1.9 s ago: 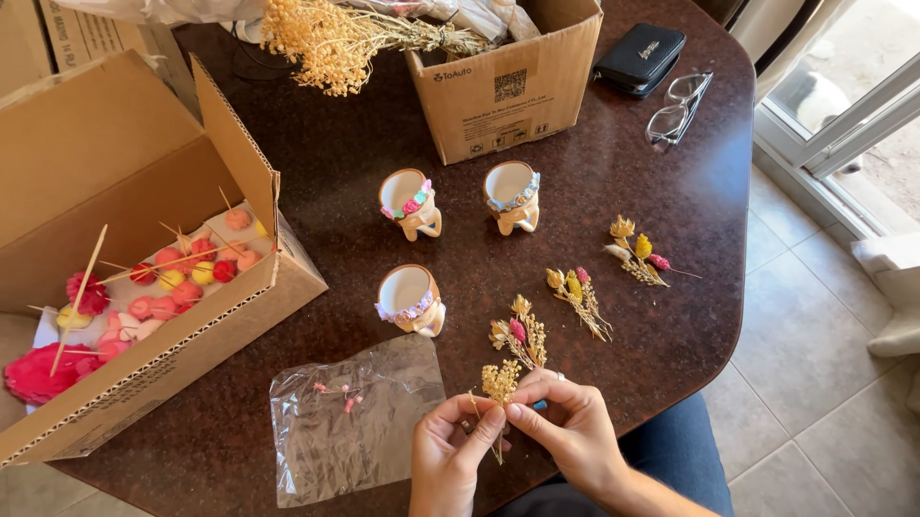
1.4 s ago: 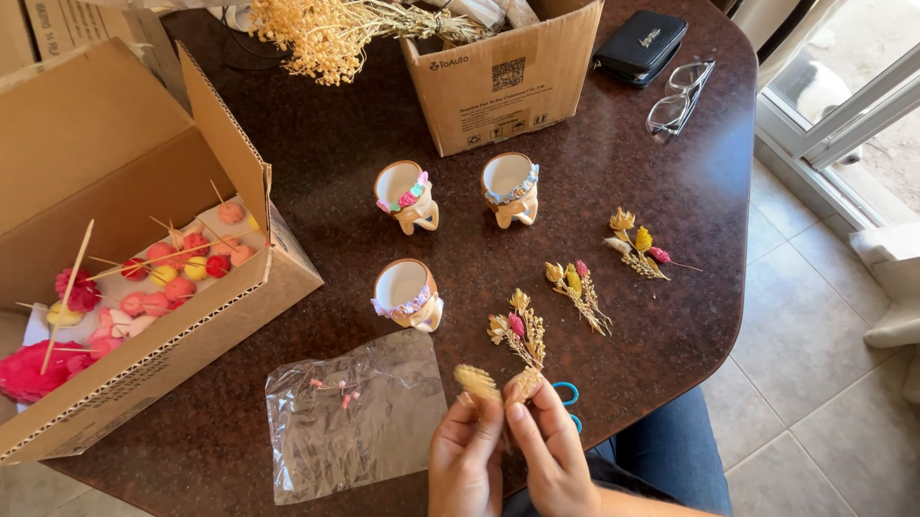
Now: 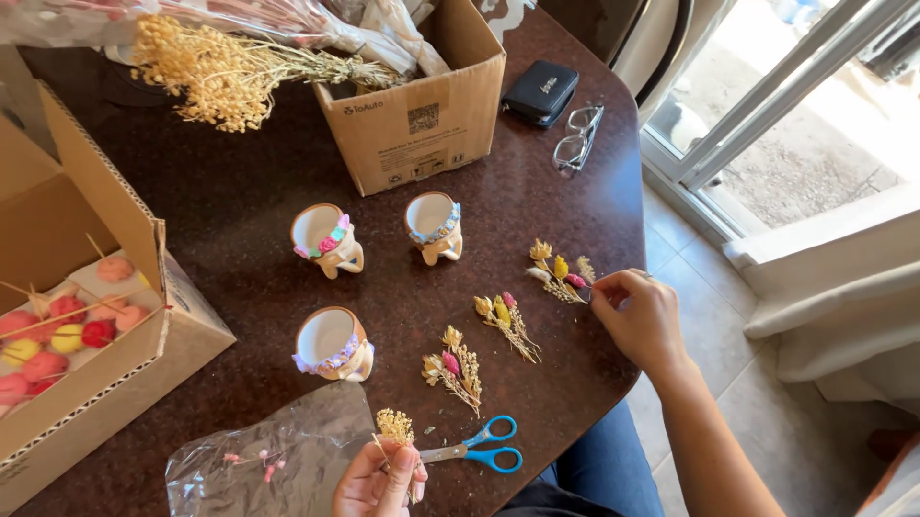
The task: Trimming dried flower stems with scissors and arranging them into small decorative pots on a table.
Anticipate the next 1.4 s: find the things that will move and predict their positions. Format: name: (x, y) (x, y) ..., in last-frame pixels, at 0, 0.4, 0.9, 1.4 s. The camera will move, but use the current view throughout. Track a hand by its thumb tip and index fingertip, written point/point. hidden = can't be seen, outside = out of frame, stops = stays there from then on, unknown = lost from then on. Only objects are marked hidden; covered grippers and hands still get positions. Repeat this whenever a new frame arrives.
cream dried flower sprig: (397, 432) (400, 432) (425, 418) (472, 437)
left hand: (407, 451)/(404, 453) (410, 450)/(407, 452) (436, 447)/(435, 439) (456, 484)/(456, 478)
right hand: (601, 296)/(599, 293) (616, 279)/(612, 275) (600, 325)/(588, 320) (464, 489)/(468, 480)

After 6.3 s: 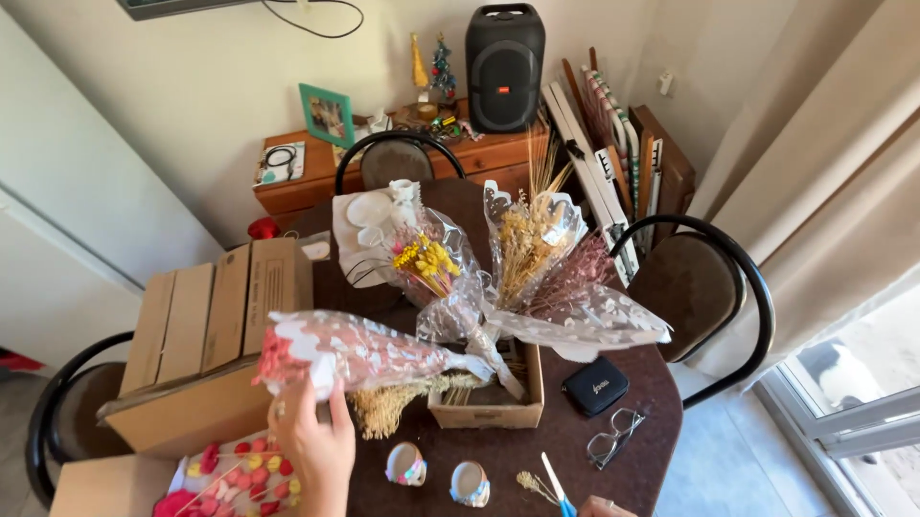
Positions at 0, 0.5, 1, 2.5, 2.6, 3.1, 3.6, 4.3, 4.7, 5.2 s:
blue-handled scissors: hidden hidden (525, 501) (525, 498) (539, 488) (535, 410) (557, 358) (434, 393) (451, 438) (455, 422)
pink dried flower bouquet in patterned cellophane: (359, 353) (348, 368) (326, 383) (344, 377) (348, 379) (319, 396) (359, 435) (395, 414) (404, 397) (420, 386)
left hand: (336, 384)/(322, 371) (367, 399)/(339, 379) (321, 458)/(256, 447) (377, 418)/(350, 400) (357, 422)/(324, 405) (336, 454)/(336, 435) (424, 472)/(433, 427) (423, 480)/(435, 457) (433, 455)/(427, 410) (438, 432)/(410, 418)

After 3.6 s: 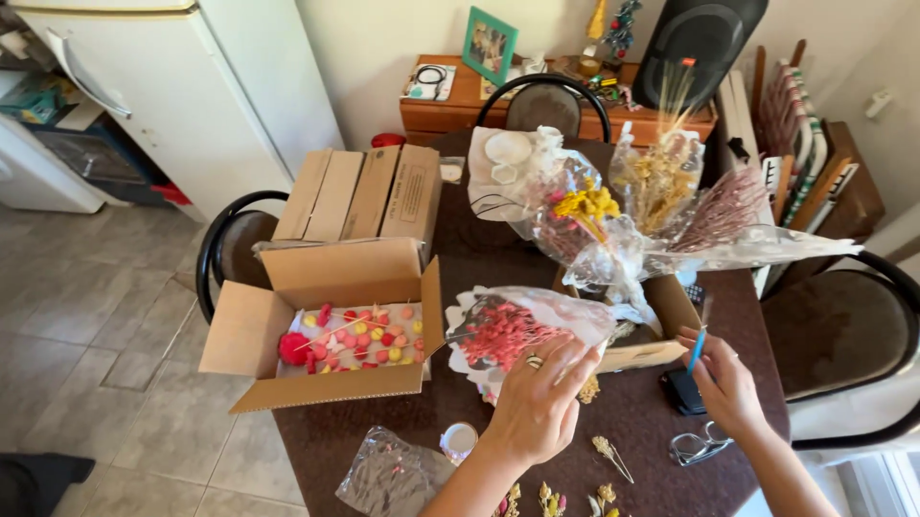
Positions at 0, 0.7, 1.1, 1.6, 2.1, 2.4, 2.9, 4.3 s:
blue-handled scissors: (699, 342) (609, 319) (609, 366) (601, 357) (577, 370) (579, 372) (574, 371) (566, 376)
pink dried flower bouquet in patterned cellophane: (529, 330) (533, 329) (540, 320) (552, 319) (544, 327) (544, 325) (539, 327) (528, 324)
left hand: (569, 387)/(599, 349) (541, 399)/(563, 383) (553, 382)/(567, 339) (566, 363)/(541, 341) (517, 367)/(514, 360) (535, 358)/(525, 358) (533, 350)/(529, 355) (528, 344)/(526, 348)
right hand: (688, 357)/(680, 339) (617, 340)/(601, 297) (621, 384)/(605, 365) (621, 386)/(618, 365) (597, 400)/(611, 374) (602, 398)/(618, 375) (594, 394)/(608, 380) (582, 381)/(591, 372)

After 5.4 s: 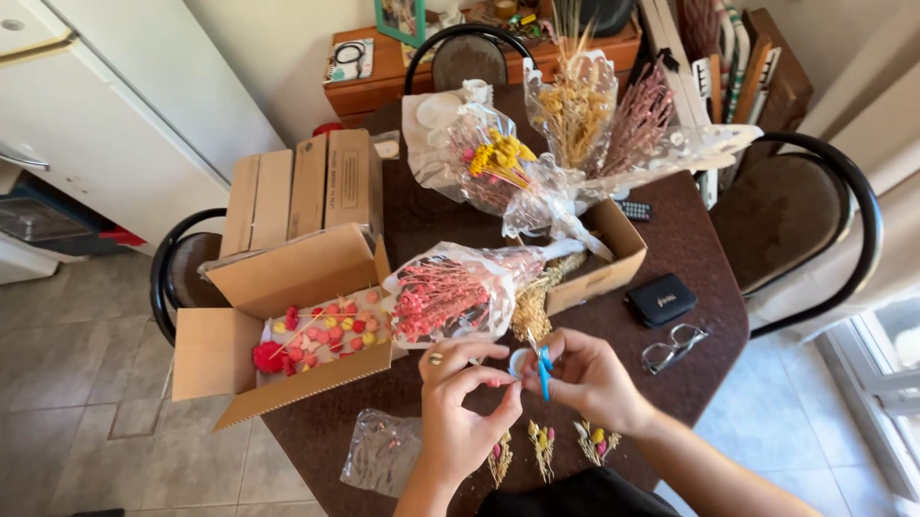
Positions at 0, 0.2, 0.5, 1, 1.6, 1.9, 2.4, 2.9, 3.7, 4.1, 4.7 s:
blue-handled scissors: (542, 365) (554, 389) (590, 414) (579, 435) (605, 400) (542, 326) (492, 321) (499, 324) (491, 330) (483, 325) (480, 323)
small pink flower sprig: (499, 383) (524, 392) (467, 431) (495, 447) hidden hidden hidden hidden hidden hidden hidden
left hand: (516, 382)/(510, 390) (532, 402)/(532, 399) (475, 448)/(475, 448) (497, 465)/(495, 469) (420, 424)/(415, 418) (418, 331)/(421, 329) (426, 324)/(423, 325) (434, 299)/(435, 299) (434, 323)/(437, 324) (446, 308)/(440, 311) (441, 304)/(438, 310)
right hand: (529, 385)/(541, 370) (536, 411)/(551, 401) (577, 433)/(586, 426) (576, 461)/(583, 458) (598, 425)/(615, 429) (553, 356)/(573, 341) (510, 338)/(528, 321) (516, 340)/(530, 322) (511, 340)/(515, 325) (509, 332)/(506, 321) (504, 332)/(504, 323)

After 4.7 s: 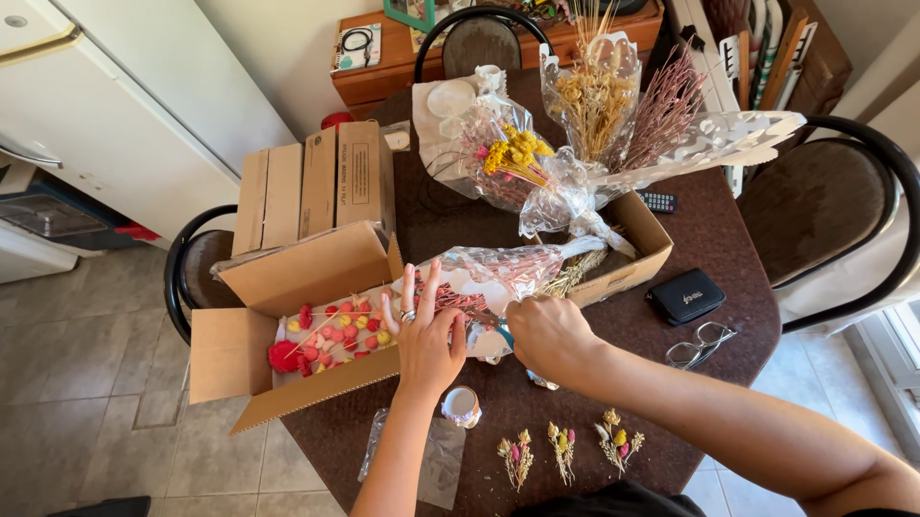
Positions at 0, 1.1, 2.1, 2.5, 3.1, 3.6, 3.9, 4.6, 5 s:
blue-handled scissors: (503, 332) (557, 358) (677, 426) (560, 398) (492, 356) (501, 353) (495, 348) hidden hidden
pink dried flower bouquet in patterned cellophane: (474, 287) (473, 310) (473, 310) (473, 310) (468, 307) stops
left hand: (462, 314)/(460, 319) (453, 352)/(451, 355) (548, 466)/(558, 452) (418, 361)/(416, 363) (446, 338)/(440, 340) (448, 343)/(447, 346) (446, 344)/(446, 346) stops
right hand: (529, 341)/(529, 331) (569, 386)/(593, 367) (677, 454)/(689, 460) (562, 421)/(542, 405) (501, 378)/(510, 358) (531, 366)/(529, 351) (524, 355)/(522, 353) (529, 342)/(526, 348) (530, 333)/(527, 341)

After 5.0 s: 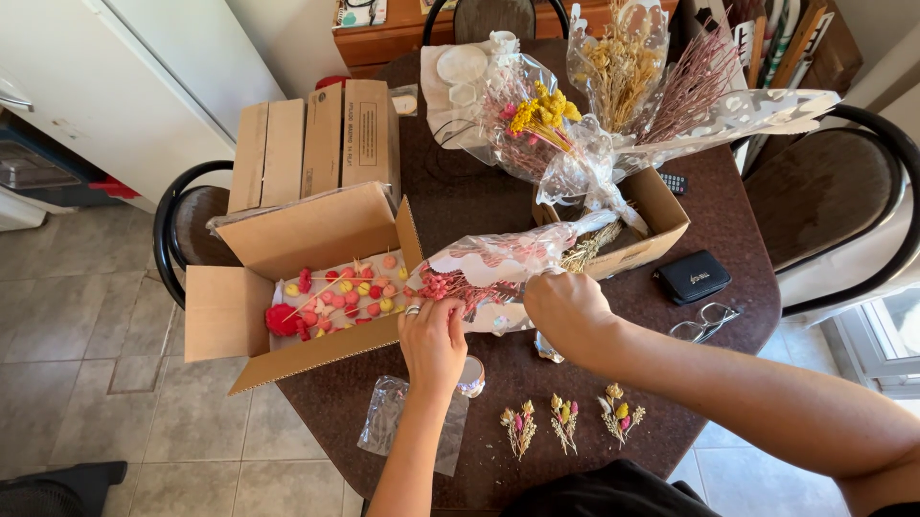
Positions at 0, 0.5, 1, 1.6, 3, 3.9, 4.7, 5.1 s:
blue-handled scissors: hidden hidden hidden (543, 318) (647, 392) (665, 444) (717, 468) (655, 395)
small pink flower sprig: hidden hidden hidden hidden (633, 353) (633, 362) (601, 348) (636, 391)
left hand: (459, 309)/(461, 309) (467, 311)/(468, 311) (460, 311)/(460, 311) (439, 330)/(443, 330) (633, 388)/(636, 380) (636, 392)/(636, 389) (615, 373)/(612, 373) (649, 413)/(647, 409)
right hand: (549, 303)/(547, 311) (535, 305)/(531, 310) (534, 308)/(530, 312) (580, 325)/(571, 297) (635, 406)/(658, 392) (658, 463)/(684, 502) (713, 483)/(707, 491) (644, 409)/(667, 409)

